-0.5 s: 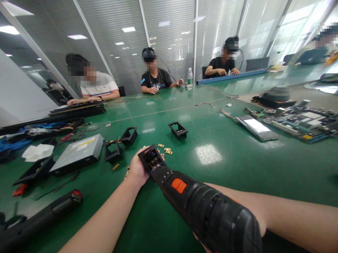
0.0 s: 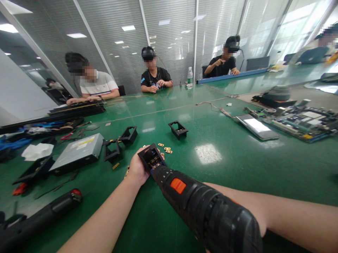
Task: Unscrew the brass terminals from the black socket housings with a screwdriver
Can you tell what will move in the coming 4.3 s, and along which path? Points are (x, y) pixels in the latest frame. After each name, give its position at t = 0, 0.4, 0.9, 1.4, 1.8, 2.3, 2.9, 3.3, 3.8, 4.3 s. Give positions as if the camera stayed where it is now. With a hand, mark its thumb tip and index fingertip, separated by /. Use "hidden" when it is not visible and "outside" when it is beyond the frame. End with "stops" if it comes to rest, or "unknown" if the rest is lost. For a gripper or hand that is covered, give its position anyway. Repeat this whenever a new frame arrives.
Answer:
right hand: outside/(188, 232) outside/(186, 232) outside/(185, 229) outside/(198, 242) outside/(189, 235) outside/(191, 236) outside/(203, 245) outside/(193, 232) outside/(196, 236) outside/(203, 247)

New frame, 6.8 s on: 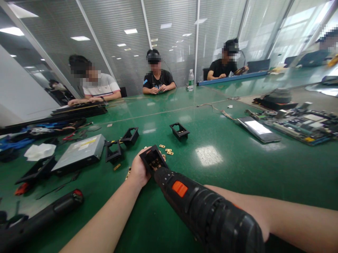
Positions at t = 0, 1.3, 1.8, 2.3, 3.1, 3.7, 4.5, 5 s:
black and orange cordless drill: (204, 212) hidden hidden (196, 189) (191, 199) (186, 207) stops

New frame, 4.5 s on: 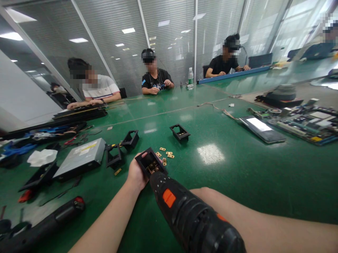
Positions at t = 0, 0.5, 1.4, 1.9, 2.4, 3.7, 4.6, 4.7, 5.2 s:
black and orange cordless drill: (189, 219) (187, 221) (188, 223) (192, 223) (191, 222) (193, 223) (189, 231) (189, 226) (193, 216)
right hand: outside/(184, 237) outside/(188, 240) outside/(182, 227) (204, 243)/(230, 185) outside (207, 242)/outside (203, 235)/(213, 177) (203, 242)/(197, 174) (205, 236)/(200, 167)

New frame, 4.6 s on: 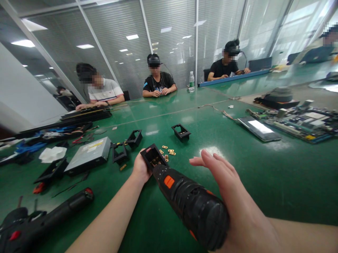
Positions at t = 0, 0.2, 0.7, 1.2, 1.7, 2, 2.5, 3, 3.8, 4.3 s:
black and orange cordless drill: (186, 200) (187, 200) (190, 192) (193, 184) (194, 180) (191, 186) (191, 186) (193, 184) (195, 180) (195, 180)
right hand: (198, 208)/(205, 156) (198, 216)/(194, 157) (201, 211)/(196, 153) (202, 203)/(190, 180) (209, 198)/(201, 162) (209, 205)/(226, 152) (202, 217)/(188, 152) unknown

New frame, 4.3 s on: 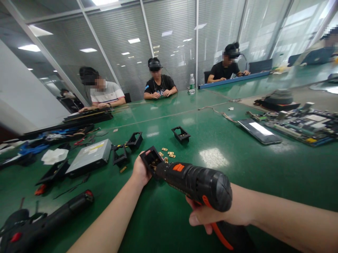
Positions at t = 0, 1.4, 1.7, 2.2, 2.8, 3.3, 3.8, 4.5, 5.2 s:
black and orange cordless drill: (193, 183) (193, 188) (193, 186) (193, 186) (193, 187) (200, 180) (202, 169) (204, 174) (205, 176)
right hand: (191, 229)/(186, 204) (188, 236)/(176, 194) (186, 227)/(180, 195) (188, 227)/(180, 177) (189, 228)/(186, 166) (191, 218)/(194, 210) (207, 196)/(201, 192) (204, 201)/(199, 193) (204, 210)/(199, 196)

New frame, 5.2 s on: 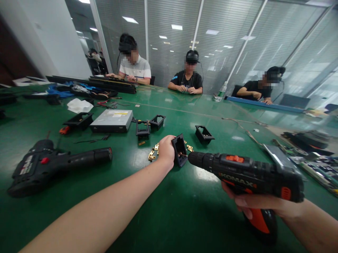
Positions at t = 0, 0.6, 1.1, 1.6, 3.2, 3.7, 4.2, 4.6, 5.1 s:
black and orange cordless drill: (246, 177) (247, 179) (243, 174) (240, 188) (228, 190) (234, 192) (236, 190) (243, 186) (233, 188)
left hand: (175, 138)/(177, 141) (175, 139)/(178, 141) (176, 136)/(178, 140) (178, 136)/(181, 137) (178, 135)/(185, 137) (177, 136)/(183, 139) stops
right hand: (240, 206)/(228, 193) (242, 209)/(222, 185) (241, 202)/(230, 197) (245, 224)/(215, 159) (243, 230)/(217, 182) (242, 229)/(227, 201) (241, 225)/(239, 210) (248, 222)/(228, 198) (246, 233)/(217, 198)

